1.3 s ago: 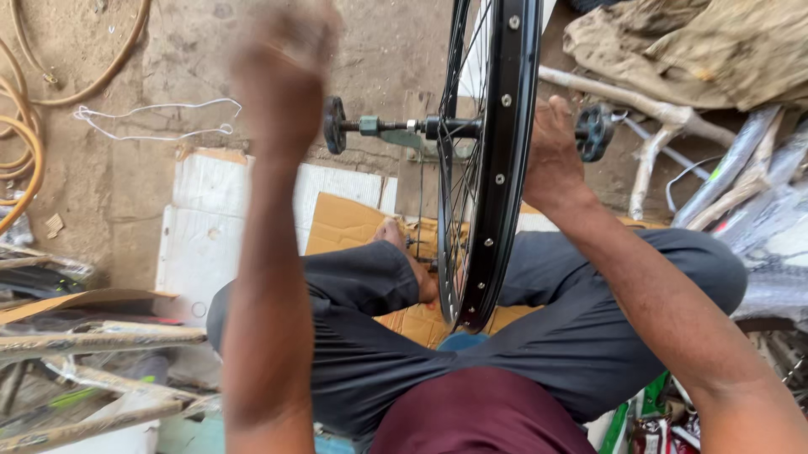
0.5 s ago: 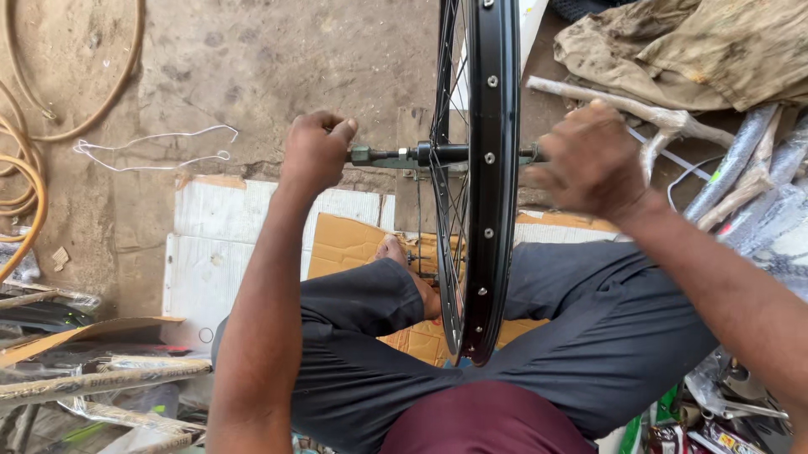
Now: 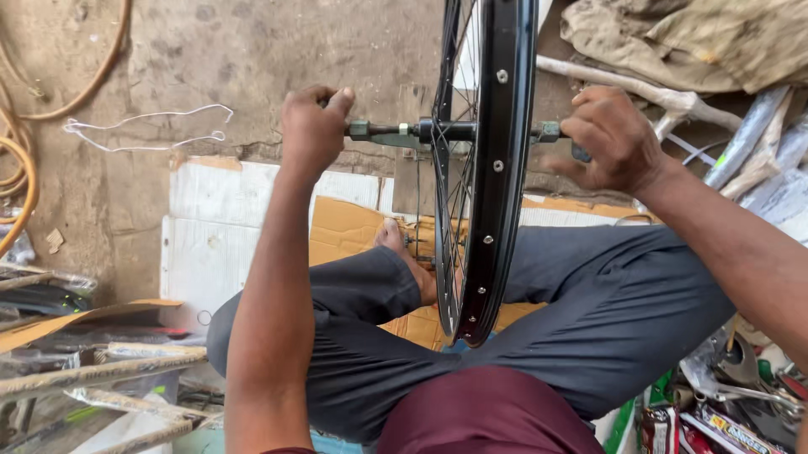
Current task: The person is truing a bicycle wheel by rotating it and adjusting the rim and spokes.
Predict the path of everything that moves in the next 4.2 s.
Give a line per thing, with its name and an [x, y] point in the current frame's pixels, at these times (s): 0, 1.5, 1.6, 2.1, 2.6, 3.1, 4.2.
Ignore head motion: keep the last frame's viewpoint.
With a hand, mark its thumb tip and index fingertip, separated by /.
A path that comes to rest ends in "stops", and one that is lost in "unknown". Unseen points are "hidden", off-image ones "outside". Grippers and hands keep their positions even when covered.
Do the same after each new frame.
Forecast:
black spoked bicycle wheel: [484, 134] [484, 134] [484, 134] [484, 134] [484, 134] [484, 134] [448, 134]
dark gray truing stand knob: [326, 120] [339, 114] [327, 127] [342, 117] [338, 115] [330, 131] [322, 134]
blue-gray truing stand knob: [581, 139] [582, 124] [583, 124] [581, 122] [584, 126] [589, 132] [585, 136]
left hand: [345, 98]/[340, 110] [365, 88]/[347, 79] [366, 95]/[344, 78] [374, 83]/[349, 66] [368, 75]/[354, 76] [372, 78]/[349, 77] [418, 229]/[438, 240]
right hand: [549, 160]/[577, 133] [550, 106]/[569, 108] [546, 98]/[558, 116] [546, 88]/[568, 101] [548, 97]/[567, 115] [547, 135]/[562, 115] [562, 76]/[559, 90]

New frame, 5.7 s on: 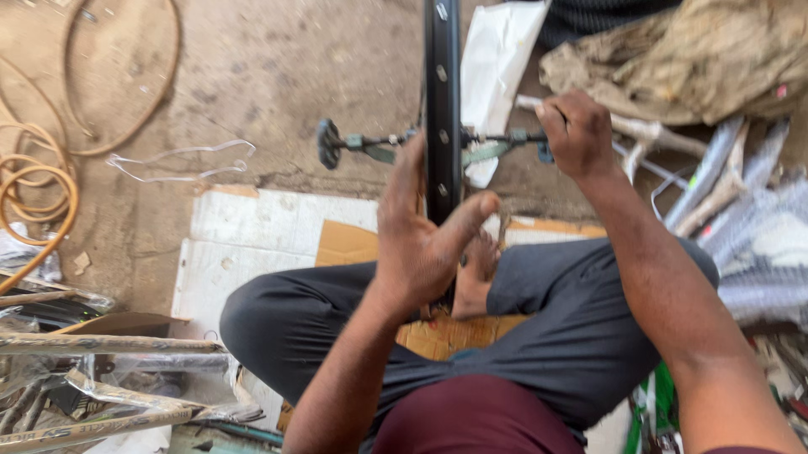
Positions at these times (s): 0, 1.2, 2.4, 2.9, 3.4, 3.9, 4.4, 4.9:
left hand: [490, 204]/[441, 130] [436, 229]/[422, 212] [451, 235]/[436, 181] [450, 230]/[423, 189] [445, 248]/[429, 209] [443, 234]/[423, 197] [443, 251]/[430, 214] [445, 253]/[439, 213]
right hand: [542, 105]/[545, 108] [547, 104]/[547, 108] [471, 150]/[474, 139] [475, 144]/[478, 139] [475, 146]/[479, 147] [470, 154]/[475, 141] stops

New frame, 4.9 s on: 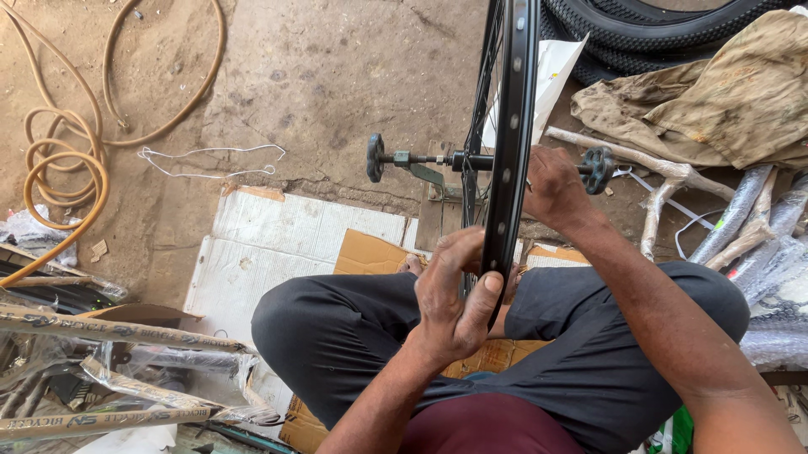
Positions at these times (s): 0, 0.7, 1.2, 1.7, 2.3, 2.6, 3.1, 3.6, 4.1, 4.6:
black spoked bicycle wheel: [500, 161] [503, 159] [504, 160] [486, 172] [513, 167] [478, 155] [498, 163] [498, 158] [501, 140] [509, 115]
ring-shaped metal spoke wrench: hidden hidden hidden hidden [540, 327] [548, 310] [569, 268] [608, 192] [549, 183] hidden
left hand: [496, 271]/[491, 231] [522, 273]/[486, 216] [522, 274]/[489, 219] [483, 259]/[450, 215] [468, 243]/[411, 183] [472, 258]/[454, 224] [448, 219]/[469, 193] [506, 237]/[480, 192] [529, 245]/[475, 173] [535, 236]/[480, 155]
right hand: [506, 174]/[513, 163] [509, 175]/[516, 169] [515, 169]/[522, 174] [762, 217]/[780, 214] [534, 334]/[543, 314] [528, 330]/[527, 318] [655, 278]/[656, 267] [632, 202]/[625, 179] [562, 199]/[560, 182] [511, 201]/[499, 178]

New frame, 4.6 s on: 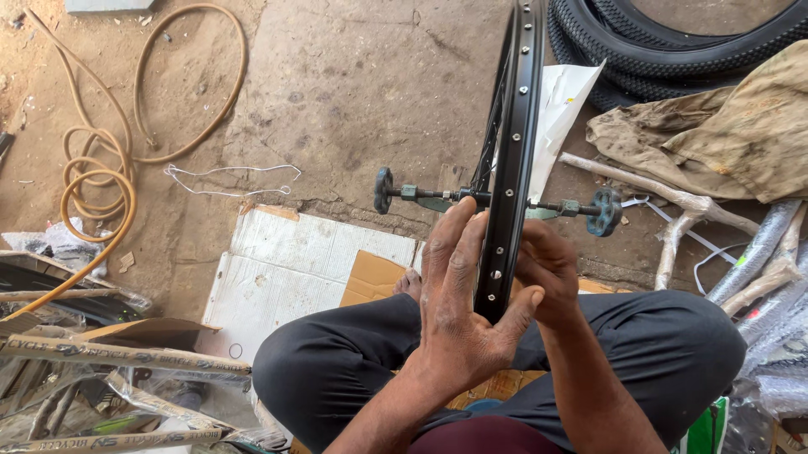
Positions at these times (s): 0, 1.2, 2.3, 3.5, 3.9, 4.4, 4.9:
left hand: [535, 296]/[480, 216] [548, 304]/[481, 221] [551, 307]/[490, 217] [545, 304]/[480, 213] stops
right hand: [514, 251]/[502, 228] [526, 247]/[504, 219] [514, 255]/[517, 241] [508, 267]/[501, 244] [516, 252]/[500, 227] [523, 261]/[511, 239] [542, 245]/[559, 206]

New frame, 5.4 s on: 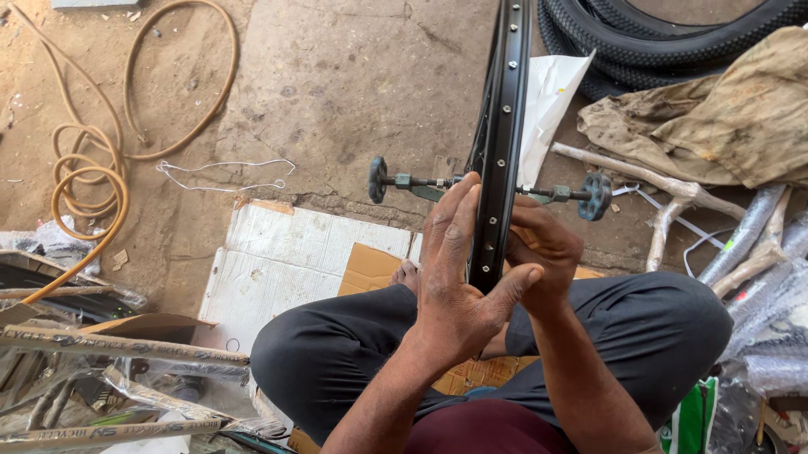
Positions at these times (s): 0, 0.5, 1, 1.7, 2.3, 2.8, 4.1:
black spoked bicycle wheel: [500, 161] [502, 164] [500, 159] [500, 151] [499, 153] [501, 172] [500, 180]
left hand: [536, 277]/[473, 191] [539, 286]/[475, 204] [543, 274]/[482, 194] [548, 267]/[488, 187] [548, 271]/[488, 190] [536, 291]/[476, 209] [533, 309]/[474, 237]
right hand: [502, 232]/[501, 211] [516, 240]/[499, 219] [514, 217]/[510, 206] [543, 191]/[521, 187] [493, 217]/[497, 180] [499, 242]/[486, 229] [505, 265]/[497, 244]

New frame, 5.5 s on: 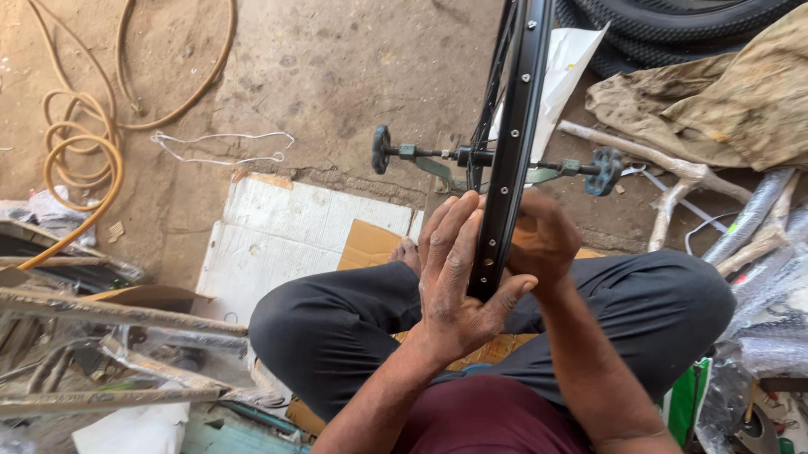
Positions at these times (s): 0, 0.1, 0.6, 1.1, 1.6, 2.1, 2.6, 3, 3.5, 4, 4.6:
ring-shaped metal spoke wrench: hidden hidden hidden hidden hidden hidden [535, 189] [517, 192] [492, 195] [505, 210] hidden
left hand: [534, 283]/[479, 212] [535, 283]/[477, 211] [530, 282]/[476, 226] [539, 282]/[487, 223] [540, 274]/[487, 215] [541, 264]/[484, 203] [544, 270]/[504, 205] [533, 278]/[476, 218] [535, 271]/[478, 207] [529, 275]/[476, 219] [529, 269]/[476, 215]
right hand: [489, 232]/[507, 201] [478, 232]/[496, 203] [484, 236]/[488, 215] [514, 270]/[499, 232] [513, 249]/[507, 221] [524, 236]/[495, 217] [555, 194]/[533, 191] [522, 178]/[503, 172] [543, 196]/[510, 180] [492, 214]/[524, 196] [519, 223]/[523, 211]

